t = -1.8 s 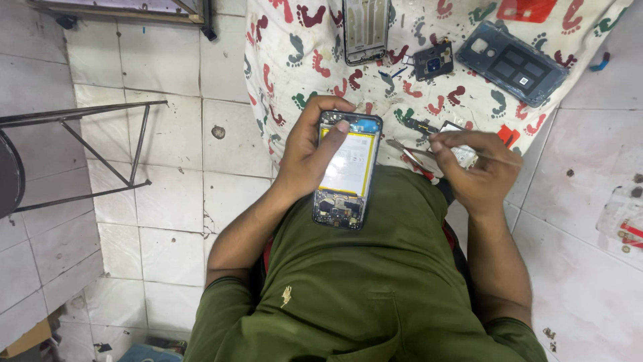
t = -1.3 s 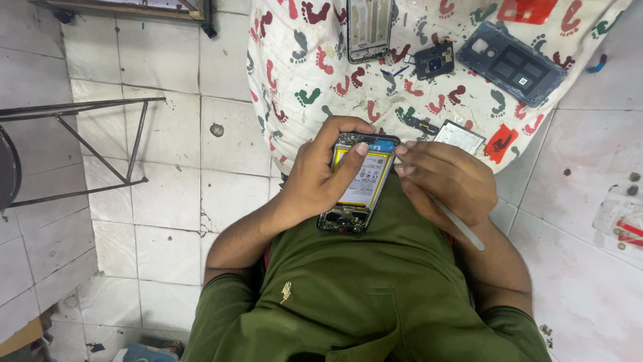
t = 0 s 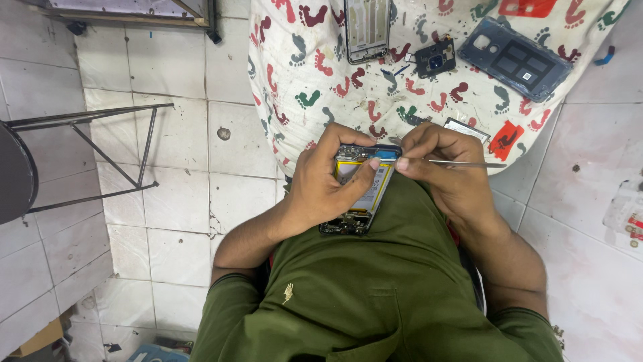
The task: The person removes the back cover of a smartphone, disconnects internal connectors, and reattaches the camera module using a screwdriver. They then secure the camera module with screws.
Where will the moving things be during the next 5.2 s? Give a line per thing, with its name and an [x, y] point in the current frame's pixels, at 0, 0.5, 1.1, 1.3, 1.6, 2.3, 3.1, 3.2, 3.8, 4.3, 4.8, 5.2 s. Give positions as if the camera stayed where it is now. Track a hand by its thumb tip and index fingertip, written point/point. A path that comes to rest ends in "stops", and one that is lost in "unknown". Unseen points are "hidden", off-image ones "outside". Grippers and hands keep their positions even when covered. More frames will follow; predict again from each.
metal tweezers: [447, 163] [433, 161] [431, 172] [436, 179] [437, 170] [434, 171] [434, 164] [431, 165] [439, 179] [457, 168] [455, 171] [445, 150]
small blue plastic film: [386, 155] [383, 154] [382, 151] [384, 151] [385, 153] [389, 155] [391, 156] [389, 156] [393, 164] [391, 172] [404, 159] [423, 134]
left hand: [374, 162]/[365, 141] [374, 160]/[361, 143] [366, 163]/[365, 137] [358, 159]/[365, 136] [364, 160]/[366, 135] [374, 162]/[367, 139] [382, 169]/[376, 145] [383, 169]/[375, 151] [379, 173]/[379, 164] [373, 167]/[375, 161] [376, 163]/[383, 152] [369, 154]/[373, 134]
right hand: [398, 166]/[408, 159] [393, 153]/[405, 151] [397, 163]/[411, 160] [396, 161]/[413, 161] [394, 156]/[407, 157] [393, 161]/[409, 157] [405, 163]/[412, 157] [403, 165]/[414, 158] [392, 179]/[408, 170] [463, 156]/[433, 161] [405, 147]/[414, 144] [429, 134]/[431, 128]

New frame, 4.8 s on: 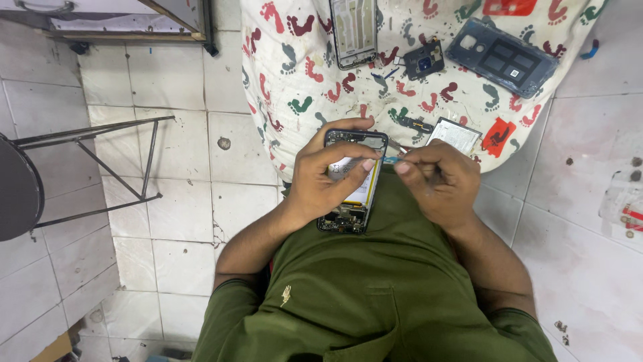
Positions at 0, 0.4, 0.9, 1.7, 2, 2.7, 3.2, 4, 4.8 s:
opened smartphone with exposed battery: [350, 181] [347, 181] [347, 179] [344, 179] [344, 178] [345, 179] [354, 185] [353, 192] [359, 198]
metal tweezers: [434, 169] [434, 150] [429, 154] stops
small blue plastic film: [393, 160] [415, 135] [406, 135] stops
small black speaker module: [416, 125] [416, 125] [416, 125] [416, 125] [412, 123] [430, 118] [372, 145] [356, 156] [369, 171]
left hand: [367, 165]/[373, 154] [360, 156]/[363, 137] [357, 153]/[356, 129] [339, 140]/[338, 109] [338, 139]/[339, 110] [345, 143]/[343, 115] [356, 163]/[364, 125] [337, 158]/[361, 143] [349, 178]/[370, 166]
right hand: [394, 148]/[403, 145] [422, 135]/[423, 128] [431, 137]/[444, 138] [436, 108]/[442, 95] [424, 139]/[426, 120] [437, 130]/[434, 119] [395, 157]/[401, 145] [384, 165]/[388, 155] [394, 174]/[390, 156]

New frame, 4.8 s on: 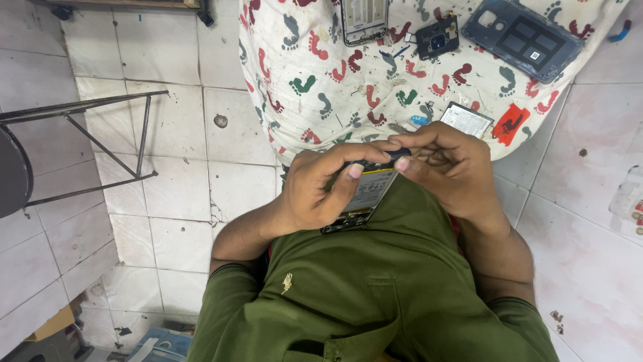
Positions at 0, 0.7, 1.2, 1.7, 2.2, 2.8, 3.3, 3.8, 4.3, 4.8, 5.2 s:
opened smartphone with exposed battery: [366, 187] [368, 186] [368, 186] [373, 185] [377, 185] [389, 188] [385, 182] [386, 185] [380, 173] [366, 103] [363, 98]
small black speaker module: [380, 161] [382, 161] [382, 163] [385, 161] [392, 162] [403, 169] [395, 152] [392, 151] [400, 138] [421, 132] [409, 143]
left hand: [356, 166]/[379, 154] [351, 162]/[383, 137] [356, 160]/[385, 144] [361, 173]/[383, 134] [373, 165]/[394, 140] [380, 178]/[403, 135] [380, 158]/[392, 108] [380, 163]/[394, 110] [377, 178]/[369, 99] [295, 98]/[335, 76] [322, 110]/[338, 87]
right hand: [403, 162]/[400, 142] [409, 167]/[407, 148] [409, 170]/[409, 150] [401, 168]/[408, 143] [390, 165]/[405, 141] [395, 180]/[401, 161] [402, 158]/[400, 137] [389, 142]/[402, 137] [392, 146]/[389, 124] [414, 132]/[420, 80] [386, 152]/[404, 80]

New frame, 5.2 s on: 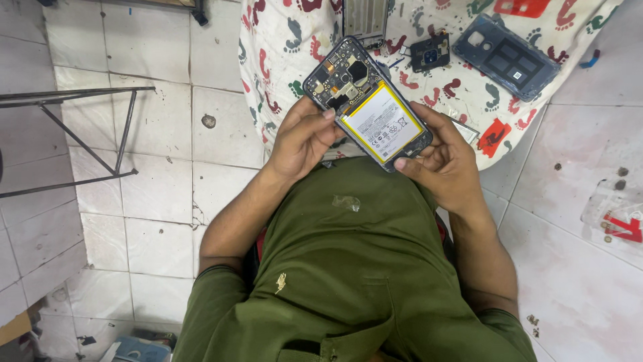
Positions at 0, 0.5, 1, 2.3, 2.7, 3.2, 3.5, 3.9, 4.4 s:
opened smartphone with exposed battery: [368, 105] [360, 107] [329, 108] [362, 134] [383, 144] [377, 146] [369, 144] stops
small black speaker module: [411, 149] [382, 165] [345, 162] [355, 188] [363, 195] [365, 194] [359, 190] stops
black camera cover plate with blue lens: [430, 53] [430, 53] [430, 53] [460, 136] [427, 144] [425, 141] [430, 145] [419, 146] [403, 156]
left hand: [327, 114]/[343, 92] [337, 101]/[347, 75] [315, 92]/[322, 71] [354, 113]/[352, 71] [387, 153]/[401, 132] [386, 165]/[391, 148] [378, 156]/[389, 145] [365, 139]/[333, 78] [351, 161]/[347, 87]
right hand: [390, 156]/[409, 89] [375, 169]/[397, 110] [442, 78]/[457, 51] [474, 123]/[504, 78] [435, 133]/[463, 85] [419, 146]/[459, 92] [418, 155]/[459, 100] [410, 155]/[439, 102] [393, 172]/[389, 161]

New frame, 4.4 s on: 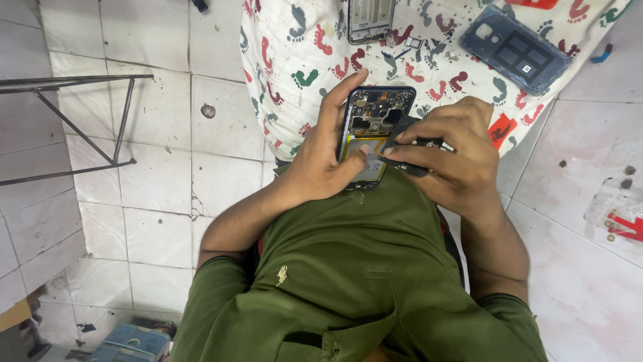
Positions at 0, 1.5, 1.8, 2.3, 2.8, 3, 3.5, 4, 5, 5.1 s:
opened smartphone with exposed battery: [372, 138] [384, 146] [382, 145] [382, 147] [386, 149] stops
black camera cover plate with blue lens: [410, 148] [401, 145] [392, 128] [390, 123] [397, 126] [398, 133] stops
left hand: [356, 153]/[353, 75] [363, 155]/[367, 94] [363, 148]/[366, 92] [368, 142]/[372, 95] [367, 143]/[380, 103] [370, 141]/[381, 105] [381, 135]/[389, 105] [386, 120]/[404, 105] [380, 125]/[397, 106] [380, 129]/[397, 108]
right hand: [399, 164]/[395, 152] [395, 158]/[413, 133] [390, 147]/[401, 118] [390, 139]/[393, 108] [383, 131]/[426, 90] [411, 132]/[413, 97] [416, 129]/[412, 116] [424, 129]/[416, 112] stops

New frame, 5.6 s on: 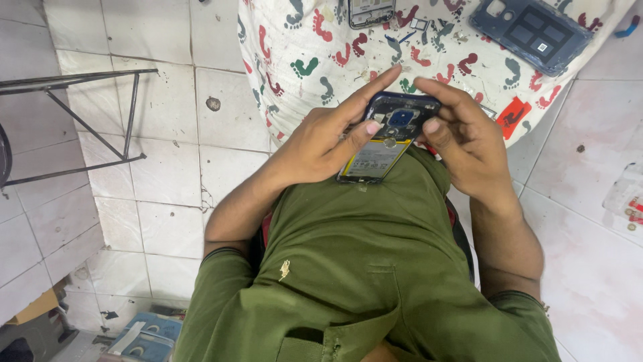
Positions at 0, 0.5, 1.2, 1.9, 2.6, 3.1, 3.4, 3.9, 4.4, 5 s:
opened smartphone with exposed battery: [387, 138] [384, 134] [383, 132] [381, 129] [383, 126] [381, 125] [383, 125] [382, 124] [379, 123] [376, 120]
black camera cover plate with blue lens: [401, 118] [397, 111] [397, 106] [394, 101] [395, 98] [394, 96] [395, 95] [397, 92] [392, 92] [387, 88]
left hand: [379, 123]/[388, 73] [372, 119]/[386, 72] [371, 121]/[385, 72] [352, 125]/[393, 93] [360, 125]/[391, 92] [359, 130]/[394, 85] [357, 134]/[391, 88] [382, 127]/[401, 78] [372, 109]/[394, 81] [371, 113]/[388, 76]
right hand: [428, 121]/[423, 85] [414, 126]/[420, 84] [414, 125]/[421, 82] [405, 130]/[420, 69] [408, 122]/[426, 65] [386, 123]/[395, 114] [390, 117]/[398, 110] [386, 116]/[395, 112] [393, 113]/[424, 71] [400, 111]/[440, 58]

